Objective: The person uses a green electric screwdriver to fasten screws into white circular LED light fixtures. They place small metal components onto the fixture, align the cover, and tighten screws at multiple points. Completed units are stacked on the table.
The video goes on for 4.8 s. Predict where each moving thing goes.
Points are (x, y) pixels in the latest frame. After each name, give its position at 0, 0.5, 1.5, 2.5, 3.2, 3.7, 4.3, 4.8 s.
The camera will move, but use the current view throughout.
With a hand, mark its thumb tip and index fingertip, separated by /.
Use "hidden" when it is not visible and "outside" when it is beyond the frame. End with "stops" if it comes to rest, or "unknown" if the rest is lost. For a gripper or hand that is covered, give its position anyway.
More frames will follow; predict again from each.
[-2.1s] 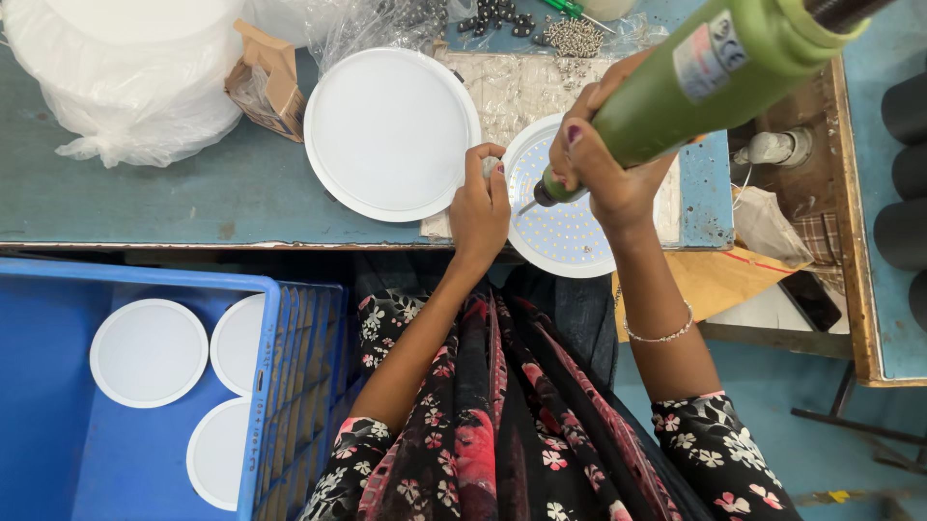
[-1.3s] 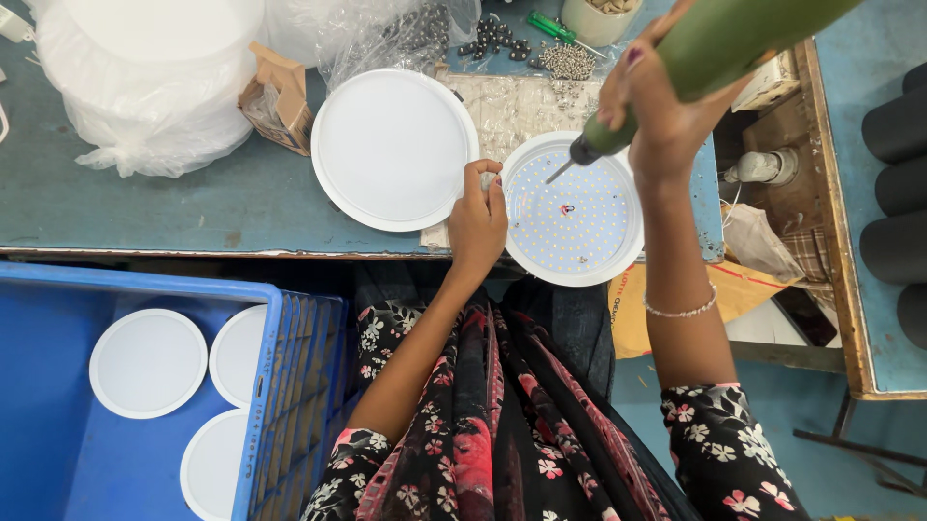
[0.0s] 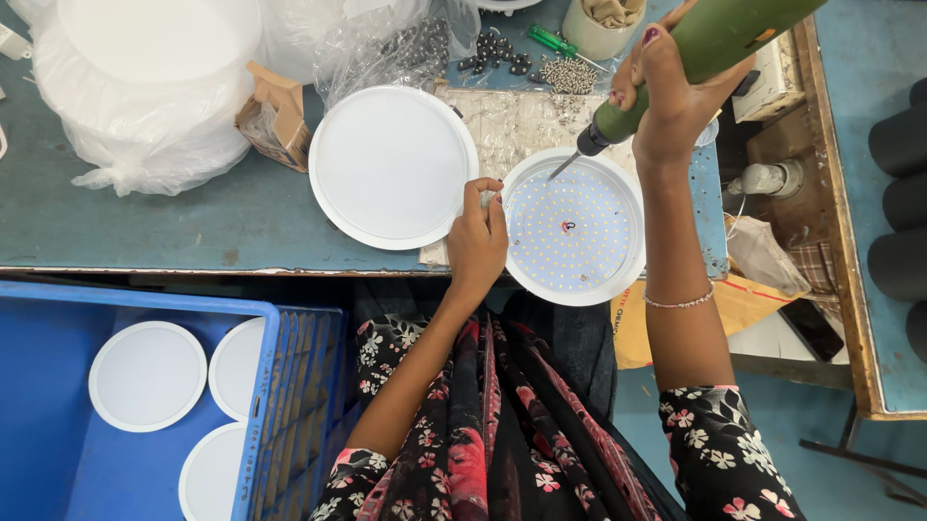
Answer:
green electric screwdriver: (702, 43) (698, 44) (614, 70) (637, 73) (844, 178) (840, 185) (807, 200) (825, 180)
left hand: (496, 200)/(495, 187) (497, 197)/(495, 186) (527, 232)/(522, 225) (501, 245)/(500, 233) (574, 286)/(581, 266) (559, 237)/(567, 213) (520, 179)/(513, 166) (520, 176)/(509, 163)
right hand: (654, 34)/(665, 36) (640, 40)/(664, 30) (605, 13)/(610, 35) (642, 8)/(656, 10) (742, 183)/(754, 179) (749, 188)/(763, 181) (698, 211)/(722, 201) (713, 188)/(733, 181)

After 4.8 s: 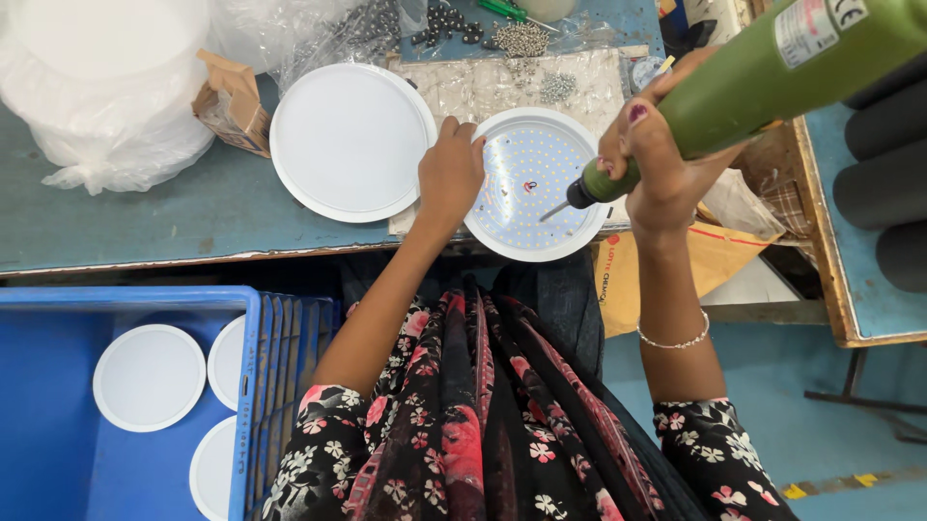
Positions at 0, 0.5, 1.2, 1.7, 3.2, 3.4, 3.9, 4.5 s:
green electric screwdriver: (739, 84) (619, 56) (591, 62) (629, 27) outside outside outside outside
white round LED fixture: (533, 184) (532, 189) (535, 191) (534, 182) (529, 184) (549, 149) (504, 10) (544, 190)
small black cable clamp: hidden hidden hidden hidden hidden hidden outside (546, 182)
left hand: (483, 140)/(471, 129) (483, 141)/(474, 132) (486, 139)/(478, 130) (478, 146)/(473, 123) (514, 249)/(528, 239) (526, 196)/(523, 176) outside (482, 176)/(492, 170)
right hand: (639, 109)/(658, 101) (544, 80)/(568, 66) (513, 92)/(537, 75) outside (740, 126)/(749, 119) (669, 169)/(673, 163) (619, 172)/(620, 165) outside

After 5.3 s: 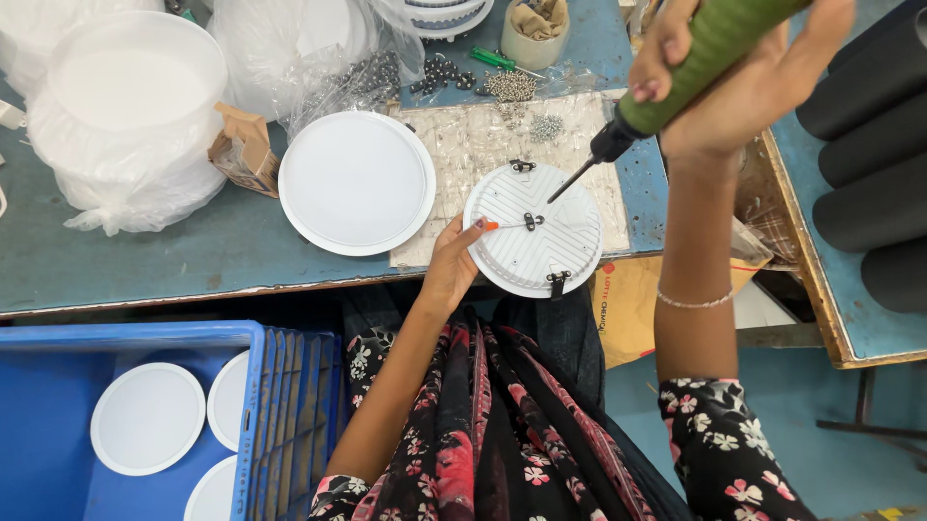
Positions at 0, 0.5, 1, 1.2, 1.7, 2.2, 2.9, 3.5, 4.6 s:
green electric screwdriver: (702, 51) (660, 72) (665, 73) (669, 74) (662, 80) (645, 78) (667, 87) (670, 84) (645, 75)
left hand: (478, 223)/(487, 206) (492, 237)/(488, 207) (496, 241)/(488, 208) (496, 241)/(488, 208) (496, 242)/(487, 207) (498, 242)/(488, 207) (497, 242)/(488, 208) (497, 240)/(489, 207) (523, 232)/(505, 185)
right hand: (848, 22)/(696, 66) (736, 74)/(629, 78) (752, 83)/(634, 77) (759, 94)/(638, 79) (737, 112)/(624, 86) (585, 105)/(601, 93) (602, 113)/(615, 106) (601, 116)/(618, 106) (577, 104)/(593, 89)

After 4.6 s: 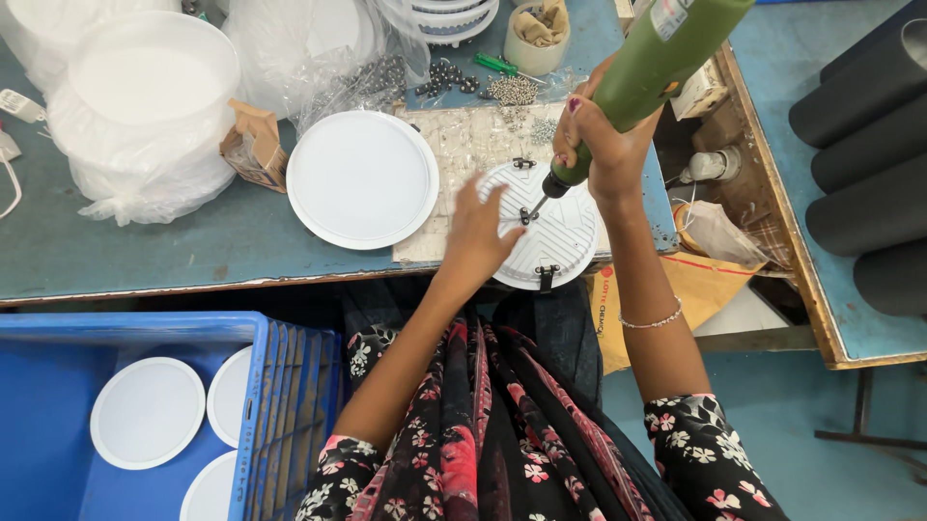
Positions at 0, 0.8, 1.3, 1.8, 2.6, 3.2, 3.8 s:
green electric screwdriver: (645, 72) (696, 78) (666, 75) (649, 82) (756, 61) outside outside
white round LED fixture: (533, 223) (536, 228) (534, 225) (536, 223) (544, 216) (556, 224) (699, 187)
small black cable clamp: (526, 216) (527, 220) (521, 218) (521, 218) (500, 152) (485, 107) (485, 107)
left hand: (524, 231)/(507, 185) (532, 236)/(523, 214) (516, 227)/(519, 209) (516, 222)/(520, 208) (506, 104)/(479, 66) (463, 222)/(470, 213) (470, 220)/(477, 213)
right hand: (579, 102)/(594, 89) (637, 89)/(650, 82) (599, 104)/(613, 93) (577, 112)/(593, 99) (753, 56)/(778, 15) (578, 271)/(583, 243) (748, 234)/(754, 202)

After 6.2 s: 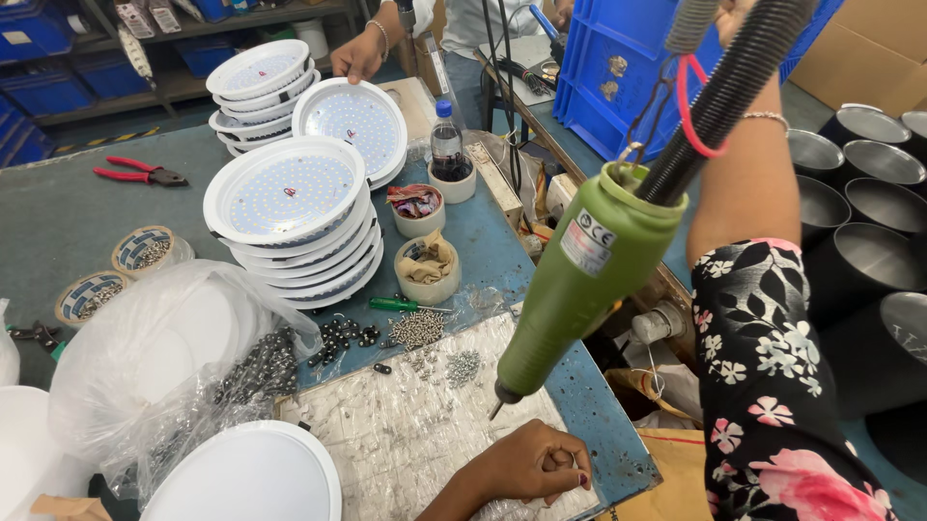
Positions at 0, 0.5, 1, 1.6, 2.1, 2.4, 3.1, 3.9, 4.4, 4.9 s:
white round diffuser cover: (246, 483) (246, 483) (246, 483) (246, 483) (246, 483) (246, 483) (246, 483) outside outside outside
left hand: (577, 479)/(580, 486) (576, 480)/(574, 485) (575, 487)/(580, 493) (566, 497)/(570, 503) (568, 490)/(574, 497) (578, 495)/(585, 499) outside outside outside outside

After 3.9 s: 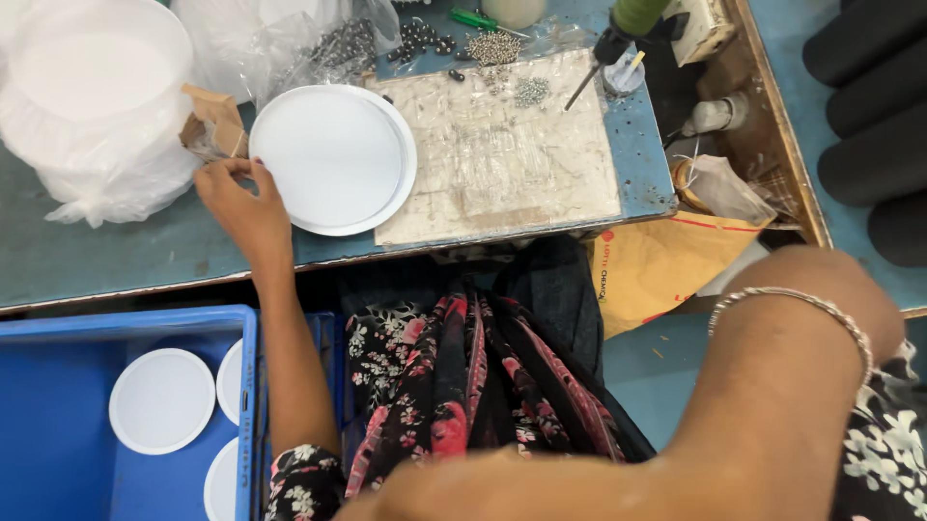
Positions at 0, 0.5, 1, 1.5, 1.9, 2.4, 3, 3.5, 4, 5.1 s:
white round diffuser cover: (333, 158) (343, 182) (453, 218) (525, 257) (560, 269) (580, 277) (557, 284) (541, 273) (537, 271) (495, 271)
white round LED fixture: hidden hidden (348, 159) (348, 159) (348, 159) (349, 153) (503, 180) (480, 184) (505, 197) (495, 212)
left hand: (257, 162)/(246, 170) (244, 187)/(242, 184) (388, 200)/(383, 180) (504, 272)/(503, 222) (350, 214)/(323, 223) (322, 200)/(299, 193) (493, 164)/(482, 130) (460, 182)/(482, 143) (472, 196)/(523, 167) (500, 245)/(512, 192)
right hand: (433, 497)/(378, 474) (598, 506)/(532, 425) (498, 296)/(448, 234) (571, 262)/(567, 243) (610, 282)/(611, 259) (629, 290)/(631, 274) (618, 310)/(618, 299) (596, 297)/(597, 288) (594, 299)/(592, 291) (529, 273)/(520, 257)

